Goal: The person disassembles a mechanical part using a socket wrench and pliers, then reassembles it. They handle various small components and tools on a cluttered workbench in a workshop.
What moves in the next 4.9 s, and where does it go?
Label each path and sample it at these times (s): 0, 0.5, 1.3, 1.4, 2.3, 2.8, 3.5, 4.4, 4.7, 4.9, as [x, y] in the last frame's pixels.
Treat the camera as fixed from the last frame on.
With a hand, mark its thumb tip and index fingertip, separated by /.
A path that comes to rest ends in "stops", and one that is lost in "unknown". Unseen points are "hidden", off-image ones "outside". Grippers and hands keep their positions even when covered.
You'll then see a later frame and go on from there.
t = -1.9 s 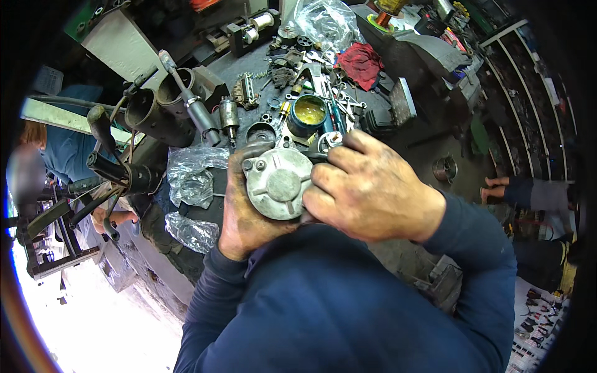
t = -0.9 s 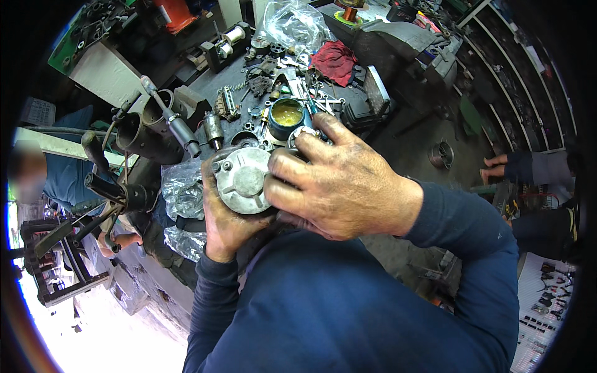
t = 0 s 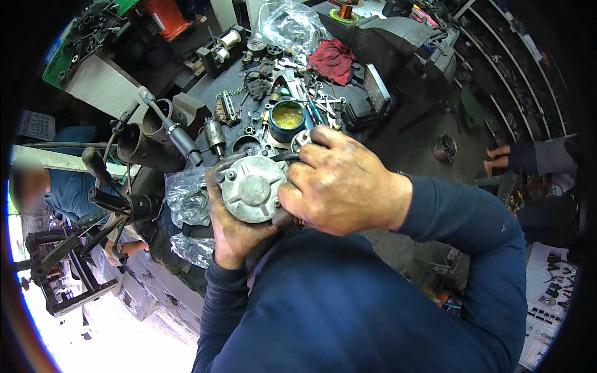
adjustable wrench with blue handle: [305, 101] [305, 101] [305, 101] [305, 101] [305, 101] [305, 101] [301, 115] [268, 63] [280, 78] [296, 104]
left hand: [293, 214]/[235, 161] [293, 214]/[236, 161] [290, 216]/[234, 161] [288, 217]/[233, 161] [289, 216]/[235, 161] [293, 222]/[201, 164] [297, 211]/[203, 191] [300, 193]/[216, 170] stops
right hand: [301, 209]/[296, 192] [308, 209]/[306, 195] [297, 213]/[297, 199] [296, 216]/[297, 203] [297, 210]/[297, 196] [286, 99]/[297, 95] [284, 76]/[298, 64] [280, 115]/[251, 99] [292, 143]/[255, 135] [297, 144]/[266, 133]

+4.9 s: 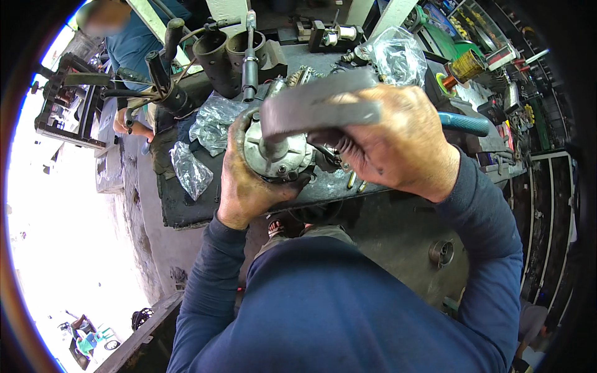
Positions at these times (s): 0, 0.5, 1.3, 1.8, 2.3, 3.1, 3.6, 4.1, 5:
adjustable wrench with blue handle: [359, 107] [396, 63] [400, 91] [398, 91] stops
Y-shaped three-way socket wrench: hidden hidden hidden hidden hidden [389, 95] [360, 56] [270, 66] [195, 114]
left hand: [303, 180]/[255, 113] [292, 176]/[245, 114] [301, 198]/[219, 121] [296, 184]/[221, 121] [288, 225]/[202, 140] [274, 218]/[224, 123] [283, 203]/[236, 113] [267, 139]/[262, 113] [257, 113]/[253, 107]
right hand: [336, 138]/[321, 110] [341, 91]/[327, 60] [376, 96]/[358, 83] [405, 98]/[399, 91] [368, 120]/[368, 117] [390, 103]/[393, 94] [365, 55]/[328, 56] [263, 67]/[235, 72] [234, 114]/[224, 92]

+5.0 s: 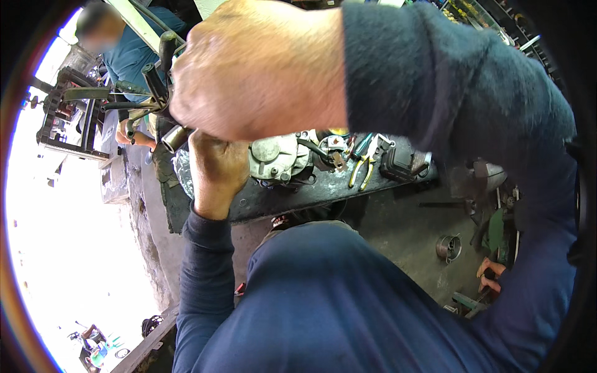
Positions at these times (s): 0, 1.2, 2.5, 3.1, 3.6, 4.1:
grey metal starter motor: [278, 157] [297, 140] [252, 177] [255, 170] [255, 165] [295, 152]
Y-shaped three-way socket wrench: [191, 123] [220, 130] [262, 93] [259, 104] [258, 105] [297, 98]
left hand: [252, 118]/[247, 113] [270, 122]/[262, 107] [280, 124]/[273, 116] [293, 125]/[286, 123] [294, 128]/[289, 118] [285, 130]/[272, 100]
right hand: [227, 120]/[217, 100] [184, 132]/[180, 161] [217, 98]/[243, 79] [223, 113]/[255, 85] [226, 101]/[252, 89] [248, 116]/[277, 86]

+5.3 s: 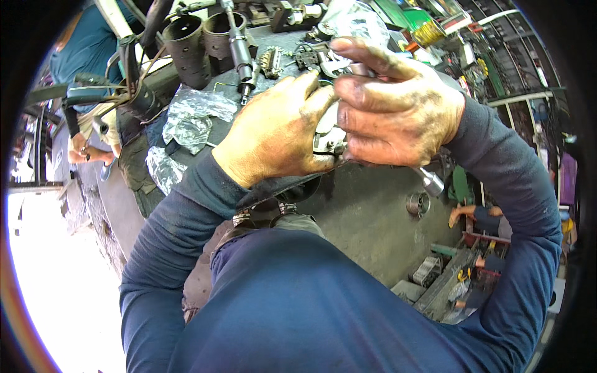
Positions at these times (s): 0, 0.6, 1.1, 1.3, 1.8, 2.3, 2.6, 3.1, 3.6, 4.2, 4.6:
grey metal starter motor: [326, 135] [328, 131] [321, 130] [321, 124] [329, 131] [327, 128] [326, 133] stops
Y-shaped three-way socket wrench: [394, 140] [403, 157] [382, 164] [376, 163] [377, 163] [385, 153] [367, 157] [391, 152] [395, 164] [370, 154] [392, 153]
right hand: [380, 138]/[365, 130] [374, 114]/[407, 136] [348, 162]/[358, 146] [346, 141]/[356, 125] [367, 127]/[385, 132] [346, 141]/[366, 130] [359, 118]/[372, 127] [356, 141]/[372, 131] [358, 135]/[384, 140] [359, 119]/[378, 135] [356, 141]/[367, 128]

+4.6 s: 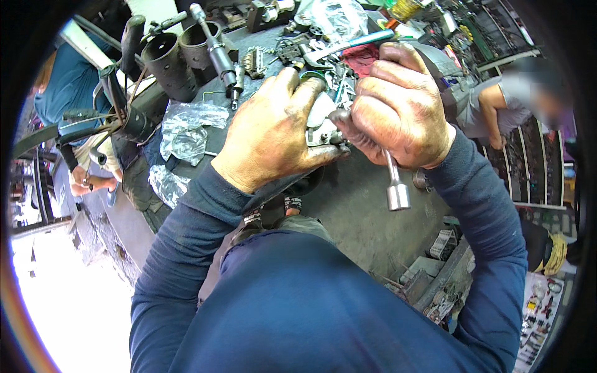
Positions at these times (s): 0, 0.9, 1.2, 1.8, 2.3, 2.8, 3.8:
grey metal starter motor: [322, 123] [325, 125] [323, 123] [332, 105] [302, 119] [287, 97] [329, 89]
Y-shaped three-way socket wrench: [385, 135] [384, 148] [381, 144] [340, 56] [310, 58] [341, 44] [339, 11]
left hand: [330, 146]/[318, 87] [324, 151]/[320, 88] [321, 147]/[321, 86] [322, 159]/[285, 68] [301, 155]/[232, 115] [236, 131]/[272, 66] [273, 150]/[217, 107]
right hand: [347, 129]/[356, 115] [357, 125]/[365, 123] [338, 133]/[353, 113] [330, 53]/[330, 52] [305, 49]/[302, 51] [337, 37]/[332, 36] [329, 21]/[321, 8]

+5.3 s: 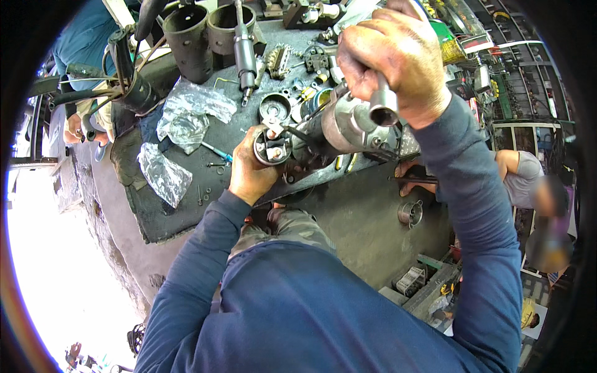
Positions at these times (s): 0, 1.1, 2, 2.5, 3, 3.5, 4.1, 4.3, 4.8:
grey metal starter motor: [334, 131] [287, 132] [300, 126] [311, 123] [323, 121] [337, 133] [332, 135] [341, 128] [327, 136]
Y-shaped three-way socket wrench: [384, 75] [414, 102] [344, 151] [380, 144] [363, 158] [362, 163] [350, 167] [376, 168] [375, 165]
left hand: [290, 159]/[274, 132] [262, 168]/[247, 145] [293, 197]/[271, 176] [300, 199]/[303, 160] [306, 147]/[339, 96] [331, 144]/[372, 98] [340, 145]/[371, 103] [346, 146]/[371, 97] [318, 138]/[375, 106]
right hand: [351, 73]/[368, 62] [405, 96]/[412, 97] [345, 158]/[342, 145] [378, 150]/[371, 136] [365, 164]/[356, 157] [358, 157]/[354, 142] [356, 146]/[363, 152] [366, 141]/[376, 142] [361, 154]/[365, 144]

